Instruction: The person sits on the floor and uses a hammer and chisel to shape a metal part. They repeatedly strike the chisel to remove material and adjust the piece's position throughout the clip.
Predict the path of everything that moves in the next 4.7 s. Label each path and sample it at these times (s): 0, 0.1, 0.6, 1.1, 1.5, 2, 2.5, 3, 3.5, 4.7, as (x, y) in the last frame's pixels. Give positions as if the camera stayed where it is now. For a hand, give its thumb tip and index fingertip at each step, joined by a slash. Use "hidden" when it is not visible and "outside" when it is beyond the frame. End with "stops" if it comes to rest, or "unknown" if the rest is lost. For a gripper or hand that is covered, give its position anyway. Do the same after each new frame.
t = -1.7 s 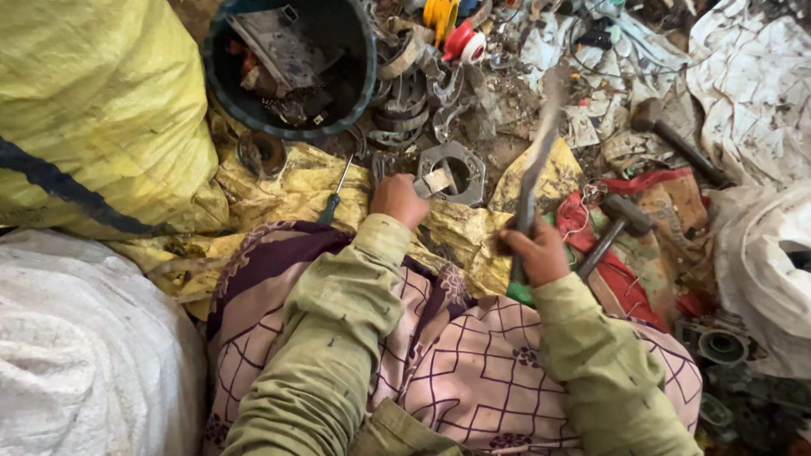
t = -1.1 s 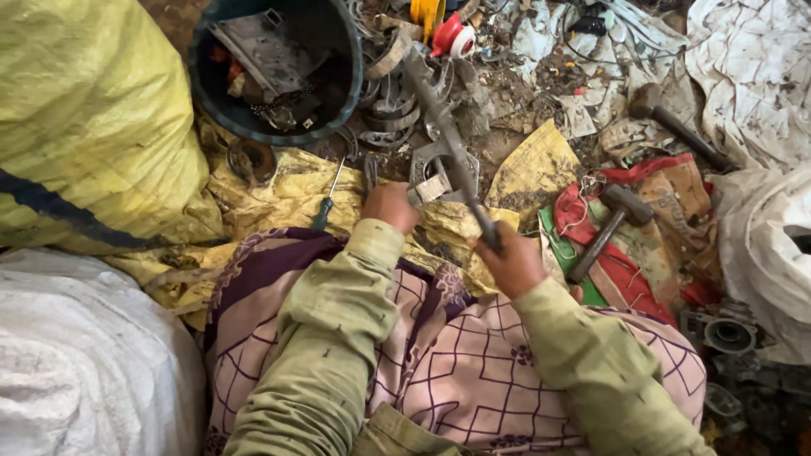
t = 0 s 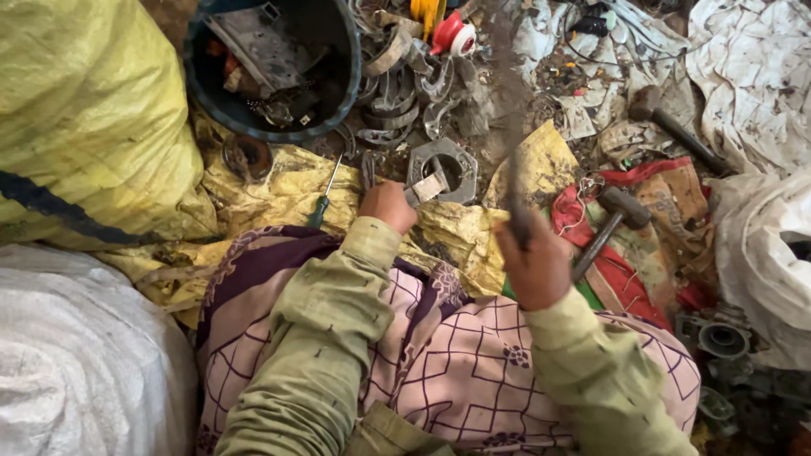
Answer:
curved metal chopping blade: (513, 127) (576, 123) (560, 109) (565, 122) (546, 121) (546, 120) (578, 117) (561, 119) (556, 120) (426, 167)
right hand: (503, 234)/(517, 240) (508, 231)/(518, 234) (514, 223)/(513, 229) (516, 226)/(519, 228) (520, 227)/(521, 233) (512, 229)/(512, 236) (531, 218)/(524, 233) (517, 223)/(517, 237) (518, 219)/(513, 232) (459, 225)/(481, 236)

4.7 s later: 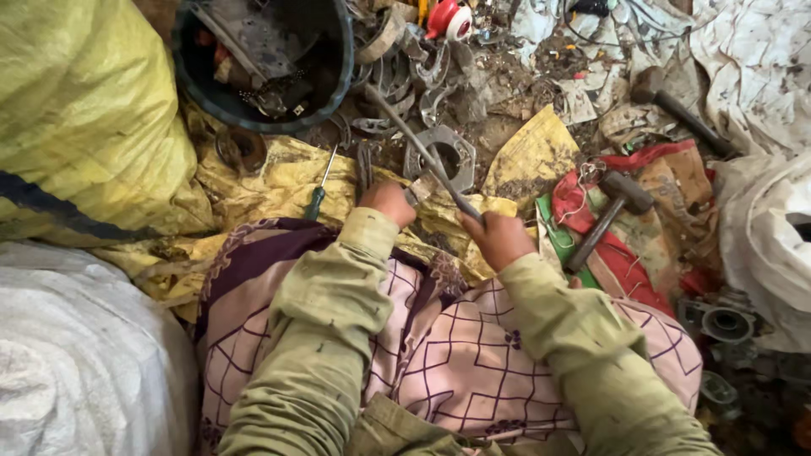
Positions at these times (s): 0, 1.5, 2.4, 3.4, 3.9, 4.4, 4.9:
curved metal chopping blade: (424, 156) (448, 161) (445, 161) (433, 156) (489, 132) (510, 120) (559, 119)
right hand: (458, 215)/(481, 225) (470, 216)/(490, 230) (471, 213)/(487, 241) (466, 223)/(485, 238) (493, 217)/(496, 241) (493, 223)/(495, 240) (498, 218)/(502, 237)

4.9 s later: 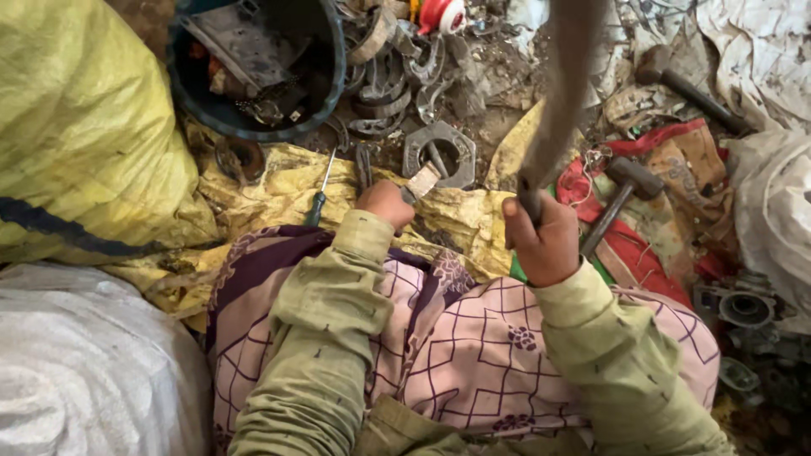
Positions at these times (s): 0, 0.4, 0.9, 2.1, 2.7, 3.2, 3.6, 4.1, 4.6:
curved metal chopping blade: (561, 108) (482, 117) (509, 103) (438, 170) (432, 136) (462, 129) (440, 126) (449, 126) (450, 125)
right hand: (504, 213)/(509, 231) (494, 210)/(498, 226) (500, 207)/(504, 219) (463, 212)/(480, 227) (462, 206)/(481, 235) (477, 198)/(484, 226) (466, 199)/(478, 228) (475, 202)/(488, 233) (475, 208)/(488, 236)

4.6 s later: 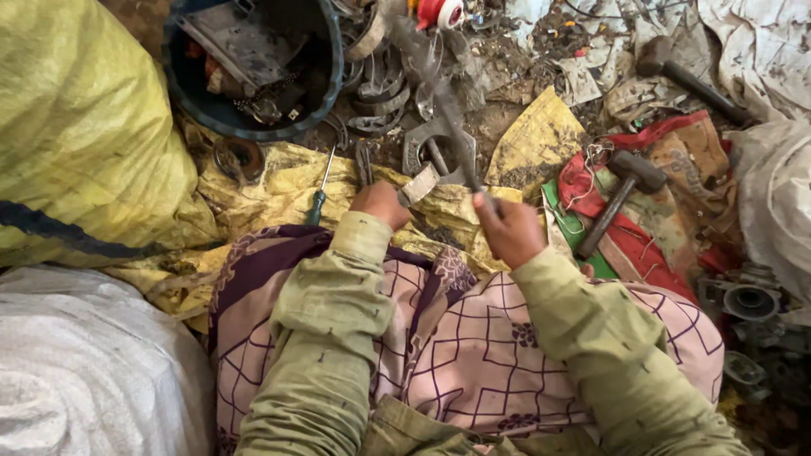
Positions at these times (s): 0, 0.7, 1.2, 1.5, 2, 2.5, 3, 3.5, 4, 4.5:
curved metal chopping blade: (450, 120) (417, 155) (407, 160) (422, 129) (491, 107) (427, 162) (420, 169) (410, 163) (420, 156) (421, 155)
curved metal brake shoe: (418, 186) (410, 189) (401, 194) (416, 179) (416, 177) (408, 182) (412, 189) (401, 195) (398, 183) (394, 186)
left hand: (404, 213)/(392, 206) (403, 215)/(391, 205) (404, 206)/(389, 204) (400, 209)/(394, 210) (399, 202)/(394, 196) (410, 211)/(395, 185) (425, 224)/(397, 196) (414, 233)/(383, 193) (416, 214)/(396, 201) (401, 228)/(385, 207)
right hand: (475, 204)/(489, 231) (452, 205)/(472, 230) (442, 212)/(470, 236) (464, 224)/(474, 236) (487, 197)/(492, 223) (448, 223)/(472, 235) (440, 239)/(462, 236) (456, 227)/(464, 220) (440, 208)/(455, 214) (438, 207)/(455, 217)

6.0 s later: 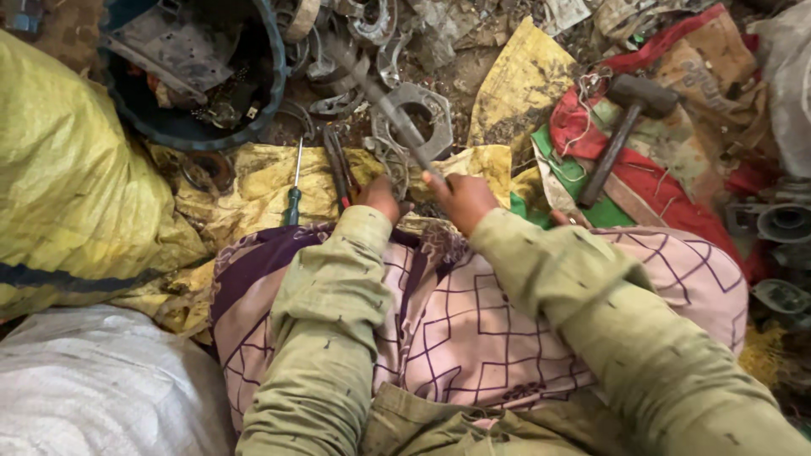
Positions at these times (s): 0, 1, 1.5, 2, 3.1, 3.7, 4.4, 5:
curved metal chopping blade: (395, 118) (413, 95) (422, 80) (405, 97) (394, 115) (425, 72) (395, 129) (398, 100)
right hand: (423, 175)/(447, 194) (446, 173)/(461, 183) (445, 173)/(460, 180) (438, 179)/(456, 192) (432, 171)/(459, 192) (458, 160)/(464, 175) (427, 180)/(457, 202) (437, 169)/(461, 195)

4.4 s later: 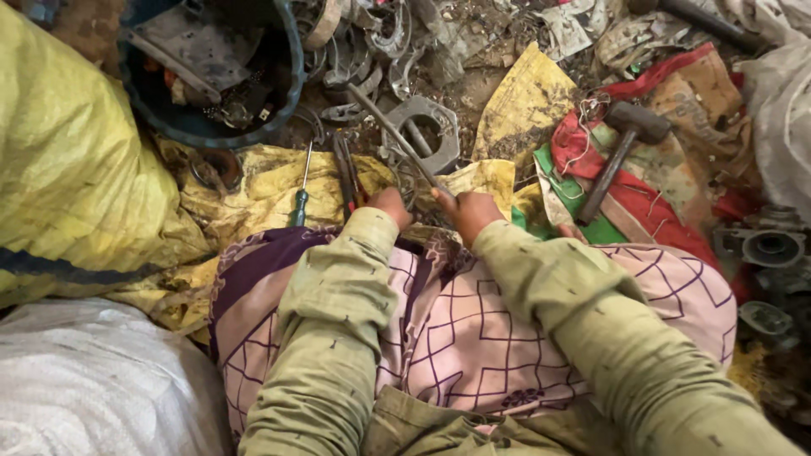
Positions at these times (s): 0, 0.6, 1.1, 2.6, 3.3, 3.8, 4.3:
curved metal chopping blade: (398, 139) (403, 112) (401, 110) (425, 90) (396, 150) (392, 143) (394, 133)
left hand: (419, 216)/(401, 200) (422, 219)/(401, 199) (424, 216)/(399, 202) (422, 210)/(404, 205) (405, 206)/(395, 199) (401, 209)/(390, 203) (401, 211)/(392, 206)
right hand: (428, 191)/(455, 214) (437, 181)/(459, 208) (437, 184)/(453, 207) (448, 178)/(453, 198) (421, 198)/(445, 216) (423, 190)/(448, 209) (425, 183)/(445, 203)

